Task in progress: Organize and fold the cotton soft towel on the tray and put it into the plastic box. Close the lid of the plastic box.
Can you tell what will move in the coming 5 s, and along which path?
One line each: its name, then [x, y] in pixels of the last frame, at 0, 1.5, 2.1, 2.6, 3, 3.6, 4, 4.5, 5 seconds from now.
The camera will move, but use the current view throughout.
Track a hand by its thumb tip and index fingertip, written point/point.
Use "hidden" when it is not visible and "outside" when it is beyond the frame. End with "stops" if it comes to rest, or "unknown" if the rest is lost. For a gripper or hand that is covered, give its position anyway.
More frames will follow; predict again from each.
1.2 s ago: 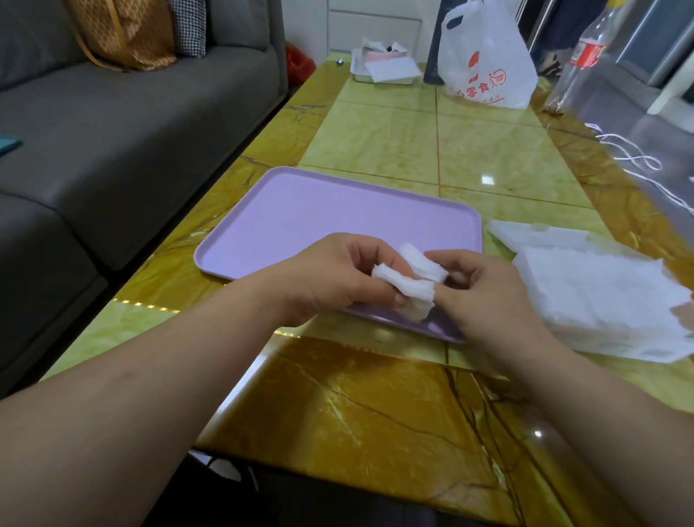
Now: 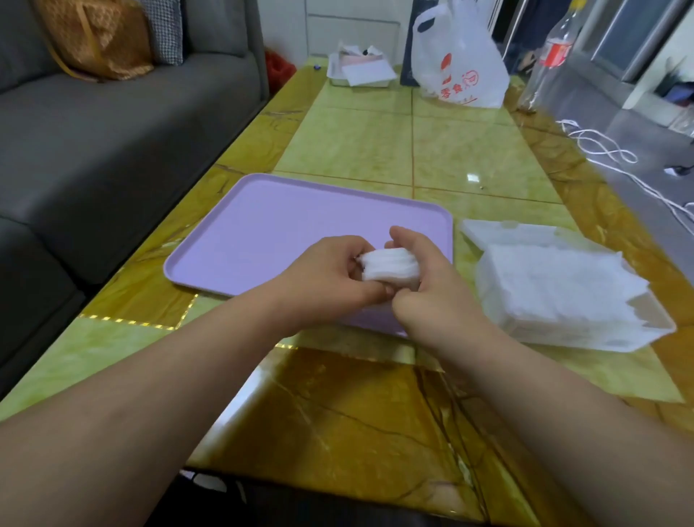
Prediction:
folded white cotton towels: [389, 267] [674, 281] [644, 282] [622, 272] hidden hidden hidden hidden hidden
translucent plastic box's hinged lid: [518, 234] [518, 234] [518, 234] [518, 234] [518, 234] [546, 245] [537, 265] [530, 258] [524, 252]
left hand: [388, 288]/[379, 275] [613, 324]/[622, 329] [591, 290]/[608, 298] [577, 256]/[592, 253] [501, 239]/[469, 220] [452, 236]/[484, 227] [536, 261]/[510, 231] [567, 309]/[555, 249] [559, 302]/[569, 249]
right hand: [396, 297]/[386, 229] [649, 297]/[671, 298] [640, 290]/[658, 299] [623, 280]/[644, 286] [551, 279]/[557, 243] outside [624, 272]/[640, 254] [615, 267]/[632, 251] [609, 261]/[620, 245]

